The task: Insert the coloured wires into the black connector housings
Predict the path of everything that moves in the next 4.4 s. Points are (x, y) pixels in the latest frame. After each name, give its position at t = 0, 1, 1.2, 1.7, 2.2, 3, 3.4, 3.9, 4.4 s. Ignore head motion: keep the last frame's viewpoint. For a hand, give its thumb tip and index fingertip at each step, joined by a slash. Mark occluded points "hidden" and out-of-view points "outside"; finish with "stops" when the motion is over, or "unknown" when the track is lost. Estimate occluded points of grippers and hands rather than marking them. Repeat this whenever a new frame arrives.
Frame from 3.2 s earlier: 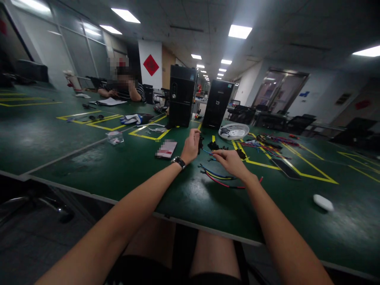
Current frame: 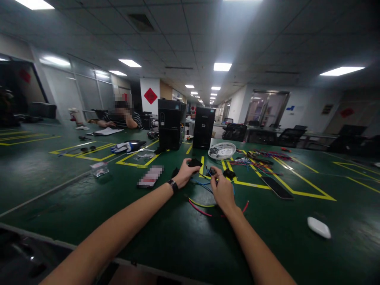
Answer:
black connector housing: (194, 163) (192, 170) (193, 170) (192, 169) (185, 172) stops
black connector housing: hidden hidden hidden hidden hidden (198, 181) (202, 166) (199, 168) (199, 168)
blue wire: (208, 176) (192, 183) (193, 182) (192, 183) (192, 182) (187, 188) (185, 192) stops
left hand: (200, 169)/(193, 160) (190, 178)/(189, 163) (191, 177)/(190, 163) (192, 173)/(186, 157) (177, 162)/(186, 167) (189, 166)/(197, 169) (197, 180)/(197, 177) (203, 189)/(202, 188) (198, 180)/(201, 178)
right hand: (214, 177)/(211, 169) (198, 186)/(192, 180) (200, 186)/(194, 179) (198, 186)/(193, 181) (189, 190)/(184, 184) (194, 187)/(194, 172) (200, 170)/(202, 162) (204, 168)/(208, 163) (203, 172)/(203, 164)

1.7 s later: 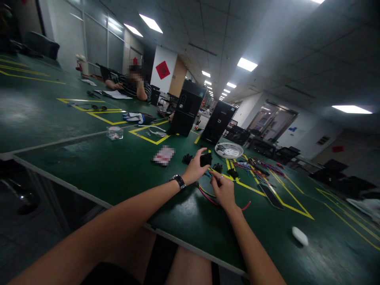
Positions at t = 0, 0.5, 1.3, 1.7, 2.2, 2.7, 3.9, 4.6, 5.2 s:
black connector housing: (205, 160) (198, 161) stops
black connector housing: hidden hidden (208, 168) (208, 157) (211, 160) stops
black connector housing: (218, 168) (218, 168) (218, 168) (218, 166) (218, 165) (219, 162) (197, 162) stops
yellow-green wire: (208, 194) (208, 194) (208, 194) (208, 194) (208, 194) (208, 194) (205, 190) (210, 170) (211, 173)
left hand: (209, 165)/(207, 148) (200, 151)/(205, 157) (208, 157)/(212, 162) (211, 172)/(211, 169) (215, 181)/(212, 180) (214, 172)/(215, 171) (197, 155)/(201, 155) (196, 156)/(198, 154) (206, 165)/(200, 152)
right hand: (214, 177)/(209, 172) (206, 179)/(201, 173) (208, 178)/(211, 164) (210, 163)/(212, 156) (213, 162)/(216, 159) (215, 165)/(216, 159) (210, 192)/(201, 187) (211, 177)/(206, 171) (209, 179)/(203, 173)

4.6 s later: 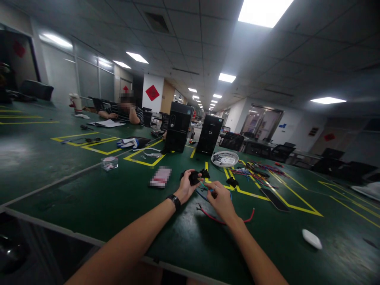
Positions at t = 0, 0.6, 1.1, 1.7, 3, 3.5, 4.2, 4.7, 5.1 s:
black connector housing: (194, 177) (195, 175) (196, 177) (170, 168) (201, 174) stops
black connector housing: (232, 182) (232, 182) (232, 182) (232, 182) hidden (189, 174) (204, 185) (204, 185) (207, 184)
red wire: (223, 222) (223, 222) (223, 222) (223, 222) (223, 222) (223, 222) (241, 222) (242, 222) (247, 226)
yellow-green wire: (205, 186) (206, 189) (204, 191) (199, 192) stops
left hand: (192, 173)/(194, 170) (203, 181)/(195, 168) (196, 170)/(197, 170) (164, 163)/(167, 165) (199, 173)/(200, 170) (185, 165)/(187, 166) (202, 177)/(208, 174) (204, 179)/(210, 176) (207, 176)/(213, 177)
right hand: (209, 192)/(203, 186) (207, 194)/(200, 189) (204, 194)/(198, 190) (201, 197)/(196, 196) unknown

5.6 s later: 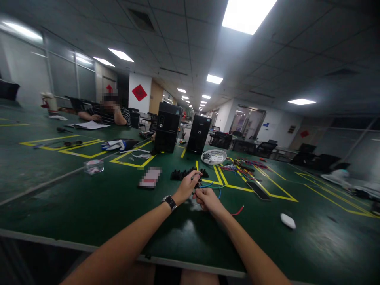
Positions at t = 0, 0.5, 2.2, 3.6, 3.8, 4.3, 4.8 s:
black connector housing: (185, 174) (185, 174) hidden (195, 174) (196, 173) (202, 175) (195, 176)
black connector housing: (204, 173) (204, 173) (199, 173) (207, 178) (208, 177) (210, 178) (217, 178)
black connector housing: (194, 171) (194, 171) (186, 170) hidden hidden hidden (204, 176)
black connector housing: (196, 182) (170, 165) (173, 170) (186, 173) (187, 173) (193, 175) (191, 175)
red wire: (234, 215) (220, 204) (202, 213) (202, 213) (202, 213) (202, 213) (194, 212)
yellow-green wire: (193, 190) (193, 190) (193, 190) (193, 190) (193, 190) (193, 190) (189, 199)
blue wire: (204, 187) (204, 187) (204, 187) (204, 187) (204, 187) (204, 187) (196, 203)
left hand: (199, 174)/(203, 175) (164, 156)/(172, 159) (186, 177)/(189, 172) (187, 176)/(188, 176) (187, 176)/(189, 175) (189, 180)/(192, 174) (186, 174)/(188, 168)
right hand: (195, 188)/(195, 197) (188, 195)/(184, 199) (199, 178)/(198, 169) (212, 177)/(208, 173) (211, 179)/(208, 173) (209, 179)/(206, 171) (197, 217)/(192, 200)

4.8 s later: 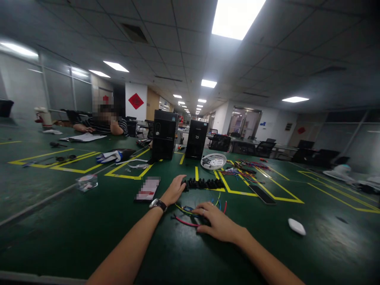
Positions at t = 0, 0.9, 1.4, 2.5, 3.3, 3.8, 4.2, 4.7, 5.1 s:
black connector housing: (201, 184) (201, 184) (201, 184) (201, 184) (201, 184) (201, 184) (201, 184) (201, 184) (199, 175)
black connector housing: (190, 184) (188, 185) (185, 185) (185, 184) (180, 183) (166, 180) (178, 180) (180, 182) (180, 184)
red wire: (195, 226) (246, 223) (262, 232) stops
yellow-green wire: (189, 212) (237, 211) (219, 210) (220, 217) (200, 211) (195, 210) (202, 209) stops
blue wire: (216, 204) (240, 214) (260, 227) (260, 227) (260, 227) (260, 227) (260, 227) (264, 228) (255, 216)
blue wire: (197, 215) (242, 219) (253, 224) stops
left hand: (185, 183)/(187, 176) (184, 191)/(184, 185) (186, 193)/(187, 181) (191, 188)/(185, 176) (173, 172)/(172, 168) (155, 175)/(157, 174) (178, 168)/(178, 171) (196, 180)/(194, 175) (204, 181)/(200, 170)
right hand: (199, 232)/(192, 212) (244, 207)/(240, 204) (194, 194)/(189, 188) (192, 200)/(189, 192) (189, 200)/(185, 207) (186, 206)/(185, 209) (211, 191)/(210, 191) (223, 196)/(223, 195) (222, 184)/(220, 185)

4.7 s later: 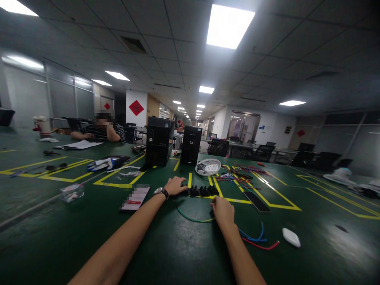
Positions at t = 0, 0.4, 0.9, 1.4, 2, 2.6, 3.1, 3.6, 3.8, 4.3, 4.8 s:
black connector housing: (194, 191) (187, 182) (180, 196) (181, 197) (187, 195) (175, 192) (165, 188) (174, 191) hidden hidden hidden
black connector housing: (213, 190) (213, 190) (213, 190) (213, 190) (213, 190) (213, 190) (213, 190) (213, 190) (213, 190) (207, 191) (199, 192)
black connector housing: (204, 191) (204, 191) (204, 191) (204, 191) (204, 191) (204, 191) (204, 191) (190, 191) (186, 189) (195, 187) (176, 191)
blue wire: (254, 240) (242, 227) (214, 213) (215, 214) (216, 211) (182, 213) (170, 222) stops
left hand: (187, 188)/(185, 182) (193, 189)/(189, 177) (183, 194)/(180, 185) (177, 188)/(182, 187) (185, 194)/(190, 187) (171, 184)/(178, 183) (157, 178)/(164, 176) (178, 188)/(176, 182) (178, 190)/(179, 181) (177, 187)/(179, 181) (172, 184)/(174, 184)
right hand: (214, 204)/(214, 203) (212, 192)/(210, 193) (189, 202)/(187, 198) (189, 200)/(193, 200) (189, 202)/(194, 200) (185, 203)/(185, 214) (182, 205)/(182, 188) (187, 194)/(188, 187) (186, 192)/(184, 188) (197, 192)/(194, 181) (202, 194)/(199, 187)

